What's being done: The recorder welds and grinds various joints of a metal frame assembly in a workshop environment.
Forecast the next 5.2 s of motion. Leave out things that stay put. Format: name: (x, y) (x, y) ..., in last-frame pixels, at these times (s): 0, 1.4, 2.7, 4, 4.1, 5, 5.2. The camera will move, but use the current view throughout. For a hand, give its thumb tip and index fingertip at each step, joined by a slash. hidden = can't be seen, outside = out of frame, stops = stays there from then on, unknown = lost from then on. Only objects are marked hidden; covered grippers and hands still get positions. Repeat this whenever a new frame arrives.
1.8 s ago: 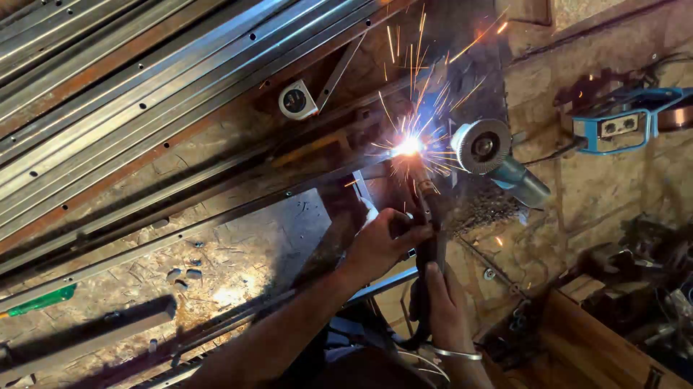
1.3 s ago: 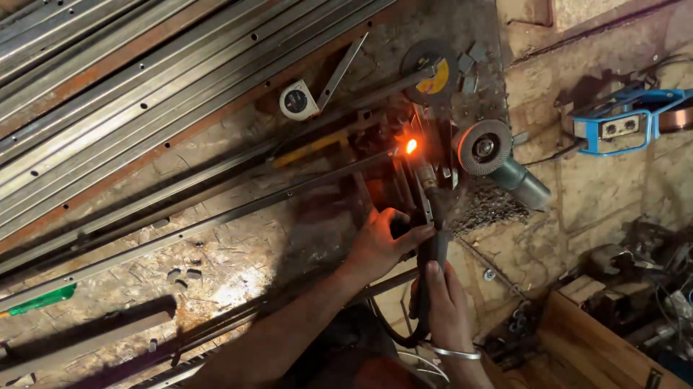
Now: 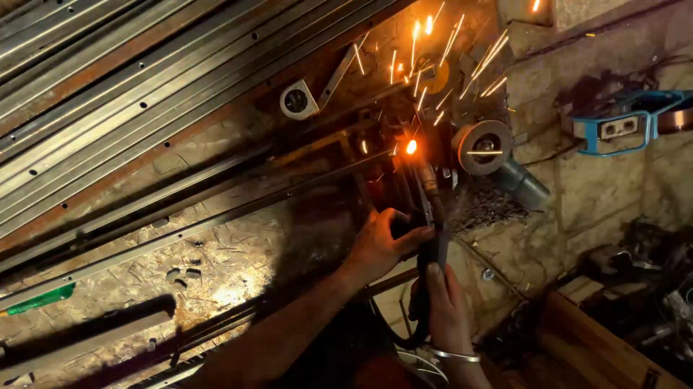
MIG welding torch: (435, 237) (438, 234) (428, 314) outside outside outside outside
left hand: (430, 234)/(403, 224) (431, 235)/(406, 233) (341, 306)/(321, 269) outside outside outside outside
right hand: (433, 264)/(418, 268) (437, 261)/(425, 272) (431, 346)/(417, 347) outside outside outside outside

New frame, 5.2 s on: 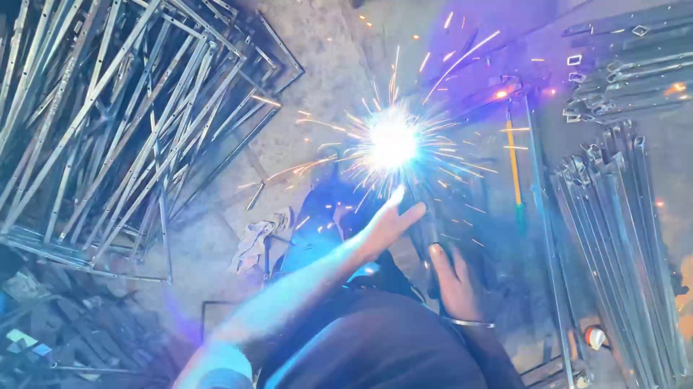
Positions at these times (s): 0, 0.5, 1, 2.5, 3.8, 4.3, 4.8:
right hand: (437, 250)/(450, 244) (437, 248)/(436, 245) (438, 249)/(450, 242) (439, 248)/(436, 248) (440, 248)/(444, 245) stops

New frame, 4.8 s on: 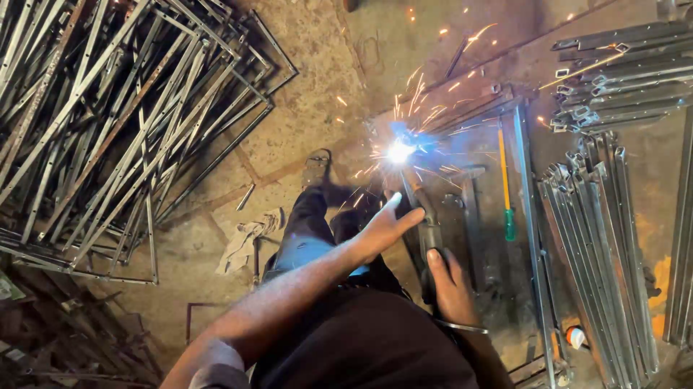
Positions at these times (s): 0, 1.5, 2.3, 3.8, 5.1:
MIG welding torch: (430, 228) (536, 224) (523, 172) stops
left hand: (421, 213)/(398, 194) (522, 214)/(483, 186) (523, 157)/(476, 148) (521, 157)/(475, 146) (517, 161)/(474, 151)
right hand: (433, 252)/(436, 248) (531, 248)/(506, 247) (530, 186)/(506, 197) stops

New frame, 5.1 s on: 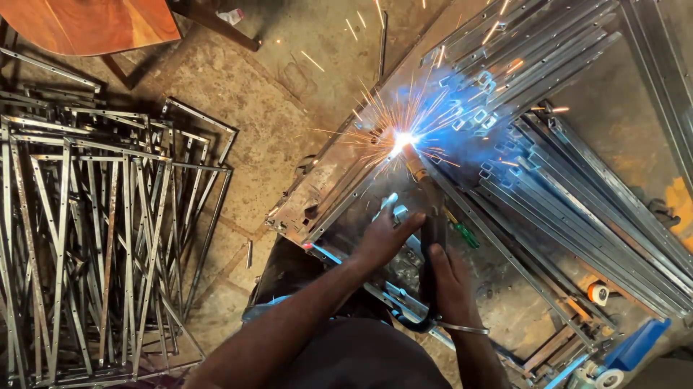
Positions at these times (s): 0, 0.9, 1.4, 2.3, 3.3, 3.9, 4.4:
MIG welding torch: (434, 221) (434, 223) (485, 295) outside outside outside outside
rectangular steel tube frame: (455, 270) (455, 270) (455, 270) (434, 256) (455, 250) (434, 235) (421, 235)
left hand: (421, 218)/(392, 197) (421, 220)/(391, 199) (421, 220)/(391, 194) (460, 367)/(465, 349) (555, 324)/(526, 298) (522, 283)/(520, 268) outside/(538, 385)
right hand: (437, 246)/(425, 256) (437, 247)/(426, 260) (499, 323)/(474, 318) outside outside outside outside

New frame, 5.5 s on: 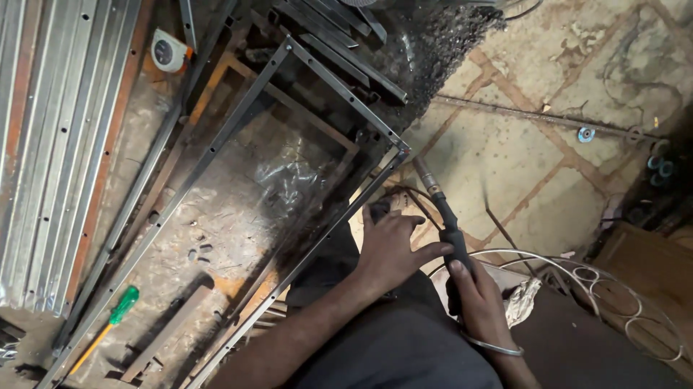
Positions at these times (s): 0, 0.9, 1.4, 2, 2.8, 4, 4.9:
left hand: (450, 253)/(417, 223) (444, 240)/(416, 220) (450, 243)/(422, 226) (446, 243)/(420, 227) (442, 243)/(417, 226) (444, 242)/(423, 229) (446, 246)/(421, 229)
right hand: (456, 263)/(449, 273) (450, 253)/(440, 254) (455, 255)/(446, 257) (452, 254)/(441, 256) (448, 256)/(439, 254) (449, 256)/(439, 252) (452, 255)/(444, 266)

